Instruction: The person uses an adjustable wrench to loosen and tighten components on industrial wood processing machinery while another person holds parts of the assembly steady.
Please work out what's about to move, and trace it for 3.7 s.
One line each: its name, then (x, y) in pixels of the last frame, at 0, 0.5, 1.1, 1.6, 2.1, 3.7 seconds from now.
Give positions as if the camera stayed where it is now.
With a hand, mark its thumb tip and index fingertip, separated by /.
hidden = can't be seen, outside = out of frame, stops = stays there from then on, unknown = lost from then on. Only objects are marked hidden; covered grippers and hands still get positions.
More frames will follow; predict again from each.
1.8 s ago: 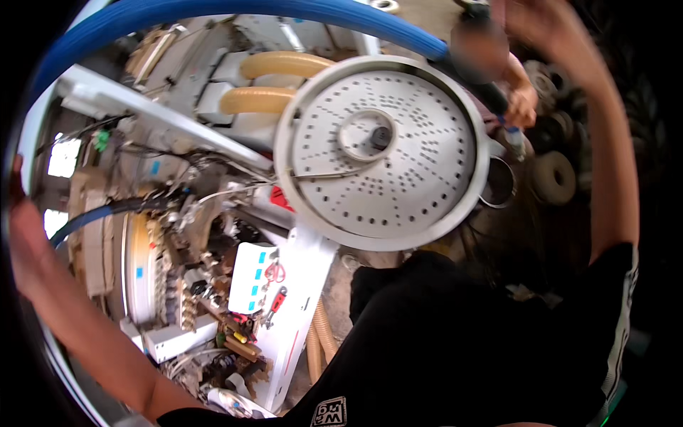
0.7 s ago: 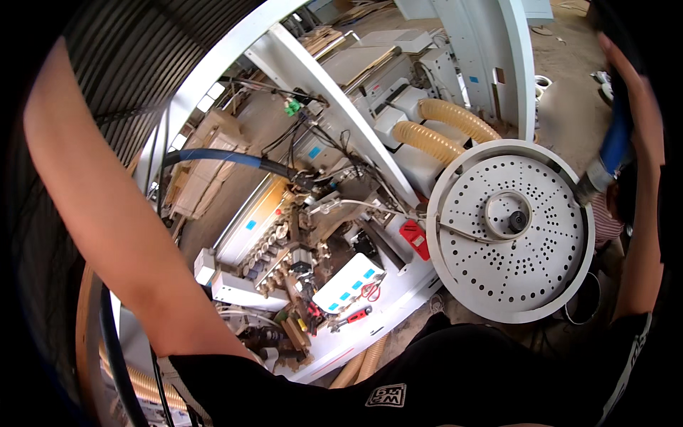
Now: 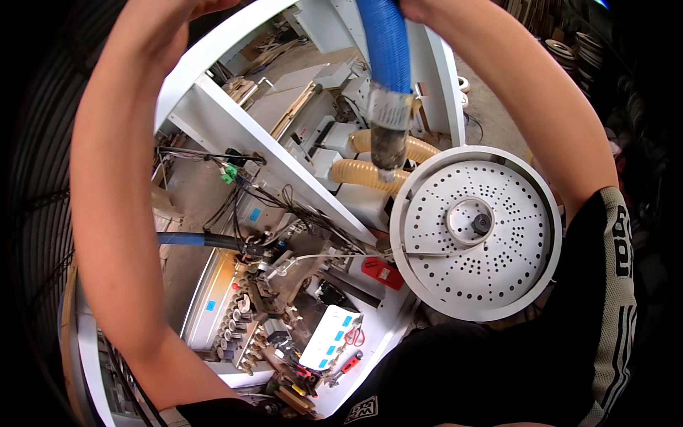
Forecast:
blue hose with metal end fitting: (386, 53) (285, 74) (224, 70) (215, 67) (84, 55) (68, 127)
right hand: outside (219, 24)/(233, 2) (241, 110)/(247, 102) (217, 81)/(231, 72) (331, 139)/(331, 115) (423, 272)/(425, 269)

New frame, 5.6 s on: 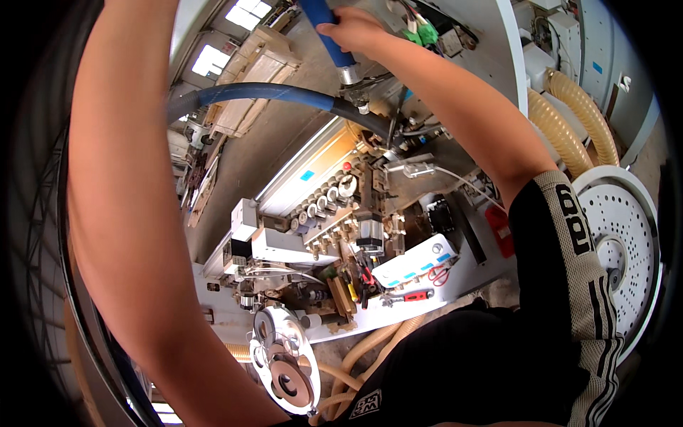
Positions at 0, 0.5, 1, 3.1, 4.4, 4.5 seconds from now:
blue hose with metal end fitting: (332, 41) (318, 17) (379, 45) hidden (404, 93) (400, 96)
right hand: (315, 29)/(327, 29) outside (330, 6)/outside (378, 94)/(378, 79) (393, 86)/(399, 73) (390, 94)/(396, 74)

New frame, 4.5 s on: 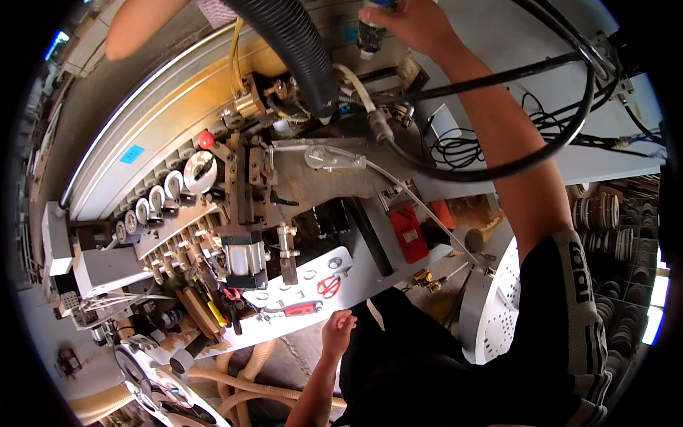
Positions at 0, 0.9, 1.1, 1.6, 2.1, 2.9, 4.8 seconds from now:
red-handled adjustable wrench: (293, 311) (293, 311) (293, 311) (293, 311) (293, 311) (298, 306) (417, 167)
left hand: (350, 316)/(349, 312) (337, 228)/(333, 210) (340, 277)/(338, 268) (354, 305)/(353, 298) (356, 324)/(354, 319) (301, 302)/(300, 305) (385, 1)/outside
right hand: (361, 16)/outside (337, 32)/(351, 2) (337, 34)/(350, 5) (348, 38)/(361, 21) (348, 36)/(358, 13) (403, 297)/(405, 285) (392, 115)/(397, 140)

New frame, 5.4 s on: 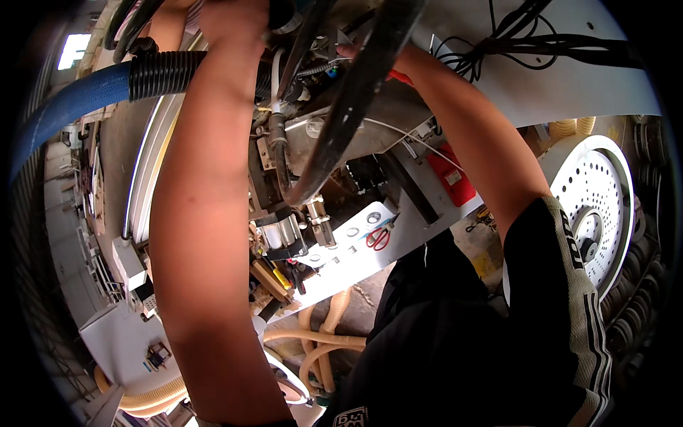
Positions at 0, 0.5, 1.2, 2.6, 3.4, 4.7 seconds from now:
red-handled adjustable wrench: (393, 73) (351, 119) (392, 64) (395, 56) (346, 130) (334, 125)
right hand: (335, 49)/(359, 67) (323, 72)/(322, 87) (341, 45)/(365, 61) (342, 48)/(367, 59) (323, 86)/(322, 95) (313, 85)/(311, 86)

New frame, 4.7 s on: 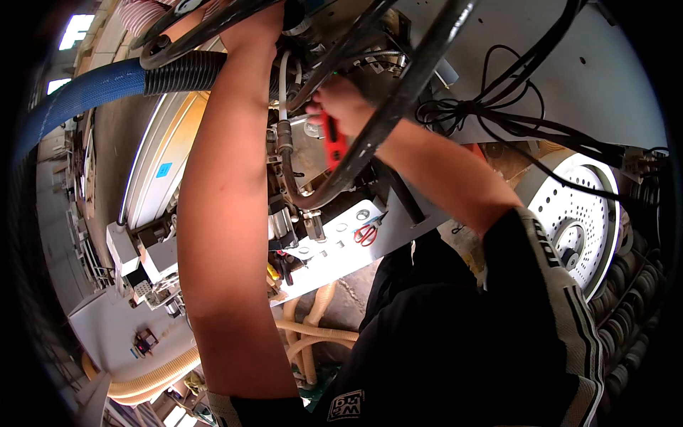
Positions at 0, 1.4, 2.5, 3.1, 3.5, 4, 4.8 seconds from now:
red-handled adjustable wrench: (330, 126) (336, 131) (330, 134) (392, 64) (372, 101) (363, 134) (386, 75)
right hand: (313, 87)/(310, 88) (321, 87)/(318, 95) (317, 90)/(313, 96) (344, 52)/(367, 64) (332, 68)/(342, 83) (337, 91)/(338, 103) (341, 57)/(361, 70)

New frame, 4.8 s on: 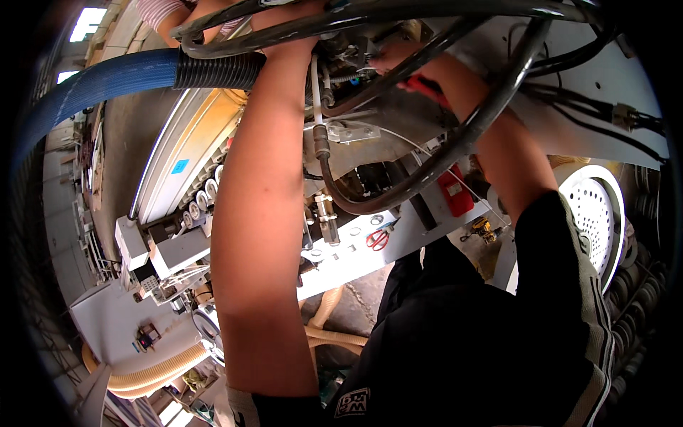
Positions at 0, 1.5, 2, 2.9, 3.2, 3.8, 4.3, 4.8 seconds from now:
red-handled adjustable wrench: (413, 82) (345, 137) (423, 96) (386, 133) (432, 99) (401, 114) (415, 125) (432, 84)
right hand: (370, 61)/(388, 75) (338, 85)/(337, 92) (376, 65)/(391, 82) (357, 83)/(360, 94) (378, 65)/(392, 79) (361, 68)/(365, 81) (378, 77)/(383, 88) (379, 63)/(396, 73)

